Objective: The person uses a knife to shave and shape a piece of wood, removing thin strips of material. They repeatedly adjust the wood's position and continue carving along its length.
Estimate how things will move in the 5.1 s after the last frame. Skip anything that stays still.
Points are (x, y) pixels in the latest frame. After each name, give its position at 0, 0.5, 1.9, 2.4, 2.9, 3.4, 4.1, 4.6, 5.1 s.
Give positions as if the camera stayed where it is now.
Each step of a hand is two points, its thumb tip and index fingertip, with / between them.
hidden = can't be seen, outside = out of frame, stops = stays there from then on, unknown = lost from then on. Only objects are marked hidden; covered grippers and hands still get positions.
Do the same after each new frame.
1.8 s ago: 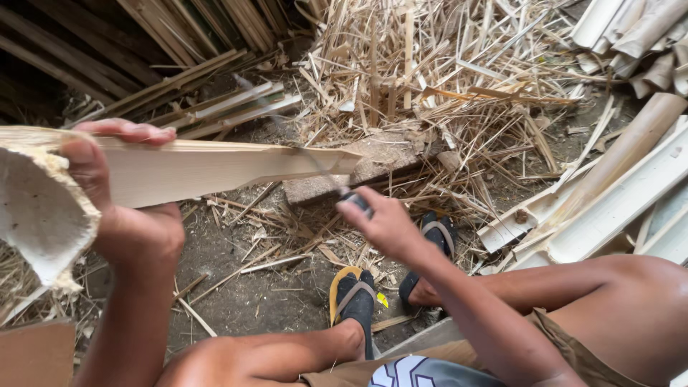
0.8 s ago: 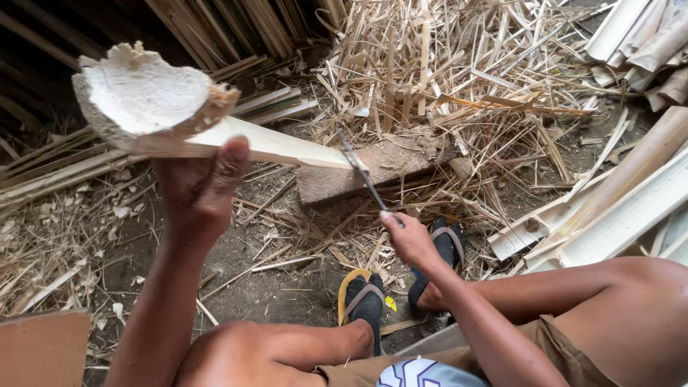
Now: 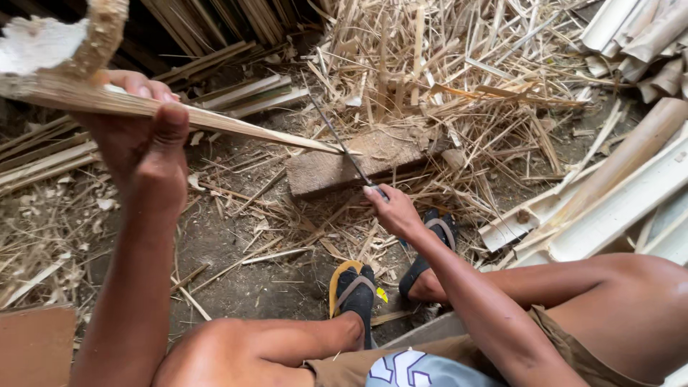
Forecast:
machete with dark blade and blue-tipped handle: (349, 158) (369, 161) (311, 137) (362, 148) (395, 169) (376, 170) (384, 153) (344, 162) (386, 124)
carved bamboo slat: (193, 116) (195, 117) (222, 82) (240, 78) (257, 74) (216, 90) (175, 141) (173, 175) (169, 170)
left hand: (177, 107)/(100, 74) (176, 104)/(87, 81) (147, 34)/(42, 26) unknown
right hand: (366, 187)/(372, 202) (383, 184)/(390, 200) (343, 195)/(349, 195) (374, 177)/(374, 188) (422, 193)/(425, 209) (389, 211)/(395, 212) (390, 198)/(400, 191) (358, 202)/(363, 202) (360, 175)/(362, 170)

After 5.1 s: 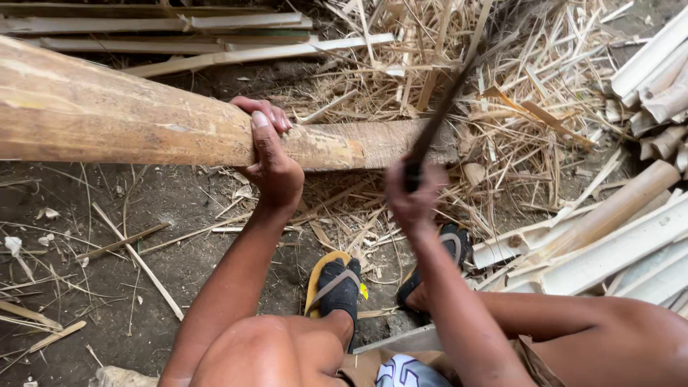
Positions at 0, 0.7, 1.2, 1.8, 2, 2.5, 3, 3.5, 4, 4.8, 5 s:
machete with dark blade and blue-tipped handle: (432, 127) (375, 145) (406, 146) (396, 144) (368, 148) (368, 150) (374, 153) (372, 155) (380, 182) (373, 197) (380, 202)
carved bamboo slat: (183, 127) (195, 115) (207, 116) (198, 122) (193, 128) (193, 112) (198, 125) (188, 129) (254, 210) (214, 140) (284, 130)
left hand: (265, 112)/(270, 114) (273, 110)/(269, 108) (300, 105)/(293, 102) (280, 107)/(278, 106) (279, 110)/(274, 108) (291, 112)/(278, 100) (284, 115)/(278, 113) (274, 118)/(268, 112) (252, 205)/(272, 208) (229, 120)/(229, 114) (291, 86)/(267, 77)
right hand: (386, 173)/(390, 169) (368, 196)/(374, 196) (383, 181)/(390, 190) (375, 180)/(380, 188) (372, 193)/(377, 192) (372, 203)/(379, 199) (382, 210)/(379, 204) (383, 206)/(381, 201) (371, 228)/(377, 233) (362, 237)/(363, 232) (361, 234)/(361, 237)

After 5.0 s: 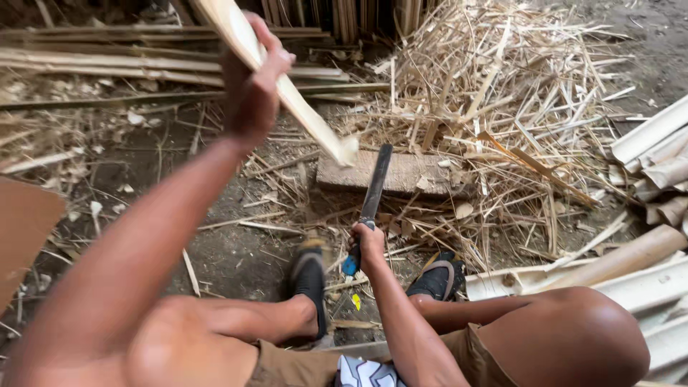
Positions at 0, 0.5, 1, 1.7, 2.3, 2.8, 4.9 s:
machete with dark blade and blue-tipped handle: (372, 199) (352, 172) (346, 176) (312, 168) (272, 139) (286, 154) (360, 171)
carved bamboo slat: (279, 84) (227, 105) (187, 131) (211, 171) (212, 108) (208, 94) (253, 66)
left hand: (285, 55)/(271, 49) (172, 73)/(160, 38) (129, 131)/(103, 107) (148, 140)/(135, 133) (167, 73)/(136, 47) (144, 48)/(108, 8) (207, 4)/outside
right hand: (354, 226)/(355, 229) (342, 224)/(352, 222) (355, 220)/(360, 219) (332, 219)/(336, 217) (324, 205)/(325, 196) (331, 207)/(334, 196) (363, 208)/(370, 207)

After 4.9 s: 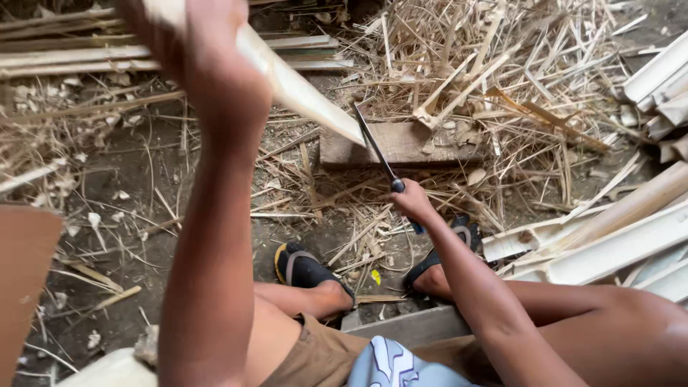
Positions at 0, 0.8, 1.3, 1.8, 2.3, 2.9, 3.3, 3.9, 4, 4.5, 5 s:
machete with dark blade and blue-tipped handle: (381, 159) (261, 145) (278, 151) (312, 157) (371, 162) (376, 158) (366, 182) (337, 167) (351, 165) (329, 167) (390, 175)
carved bamboo slat: (274, 77) (262, 156) (232, 155) (219, 152) (218, 145) (204, 146) (267, 171) (252, 150) (249, 153) (286, 163) (251, 153)
left hand: (213, 9)/outside (193, 172)/(140, 147) (145, 162)/(113, 147) (109, 153)/(105, 151) (105, 143)/(104, 139) (89, 134)/(92, 102) (158, 146)/(192, 129) (133, 106)/(160, 116) (123, 116)/(157, 125) (201, 156)/(223, 162) (136, 142)/(170, 151)
right hand: (387, 198)/(394, 196) (346, 212)/(345, 195) (346, 201)/(342, 183) (353, 198)/(353, 182) (380, 194)/(380, 185) (383, 200)/(390, 195) (383, 231)/(385, 216) (374, 216)/(375, 205) (376, 207)/(378, 194) (388, 245)/(391, 232) (410, 207)/(410, 199)

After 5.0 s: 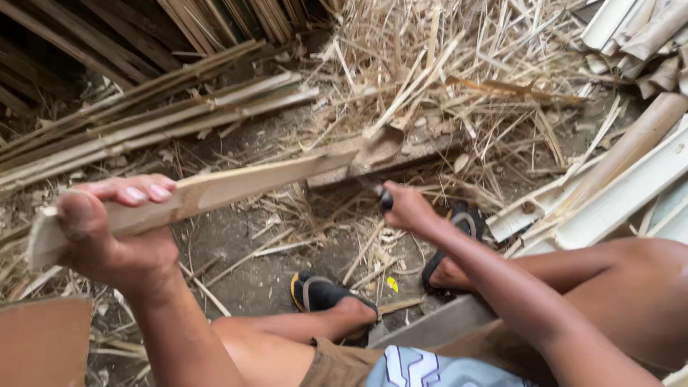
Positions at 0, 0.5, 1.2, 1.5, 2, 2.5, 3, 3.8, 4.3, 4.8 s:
machete with dark blade and blue-tipped handle: (365, 183) (383, 167) (344, 174) (362, 166) (357, 168) (343, 167) (347, 156) (380, 172) (373, 97) (346, 141)
carved bamboo slat: (199, 193) (207, 192) (167, 172) (167, 166) (163, 174) (169, 172) (165, 147) (152, 132) (166, 172) (178, 155)
left hand: (79, 209)/(120, 209) (79, 193)/(73, 162) (111, 155)/(47, 139) (99, 149)/(27, 134) (109, 151)/(58, 157) (101, 161)/(17, 176) (61, 133)/(8, 143) (183, 113)/(189, 104) (213, 147)/(213, 146) (235, 132)/(214, 126)
right hand: (392, 209)/(390, 201) (407, 206)/(405, 204) (376, 217)/(376, 211) (392, 200)/(393, 197) (389, 211)/(386, 206) (379, 214)/(374, 207) (384, 199)/(385, 195) (391, 212)/(401, 209) (365, 159)/(380, 149) (365, 188)/(367, 186)

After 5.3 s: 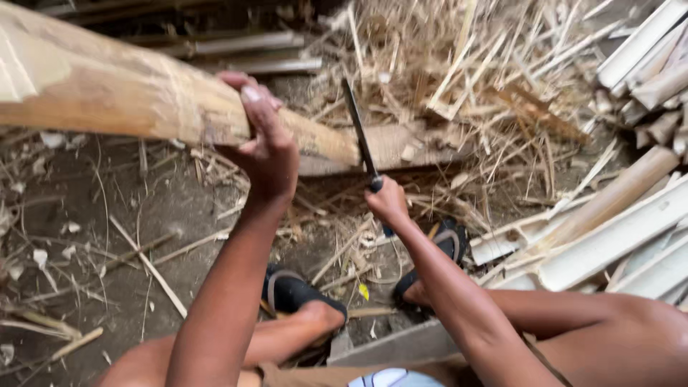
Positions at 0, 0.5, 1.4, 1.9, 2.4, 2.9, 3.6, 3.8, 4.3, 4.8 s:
machete with dark blade and blue-tipped handle: (363, 145) (376, 147) (385, 125) (391, 110) (391, 110) (391, 110) (391, 110) (391, 110) (391, 110) (387, 142)
carved bamboo slat: (183, 99) (190, 86) (176, 118) (448, 26) (678, 162) hidden hidden hidden hidden hidden
split bamboo half with white interior: (618, 232) (618, 232) (618, 232) (618, 232) (618, 232) (630, 234) (586, 174) (536, 164) (338, 109) (214, 121)
left hand: (261, 87)/(217, 71) (264, 78)/(236, 66) (251, 110)/(239, 95) outside (605, 204)/(595, 186) (596, 227)/(593, 216) (515, 204)/(507, 203) (487, 203)/(478, 193) (345, 75)/(362, 72) (267, 138)/(206, 69)
right hand: (371, 183)/(376, 181) (375, 173)/(377, 169) (400, 166)/(406, 151) (449, 206)/(478, 160) (587, 207)/(582, 217) (611, 241)/(648, 248) (589, 183)/(587, 179) (549, 166)/(545, 160) (394, 147)/(394, 138) (389, 163)/(392, 170)

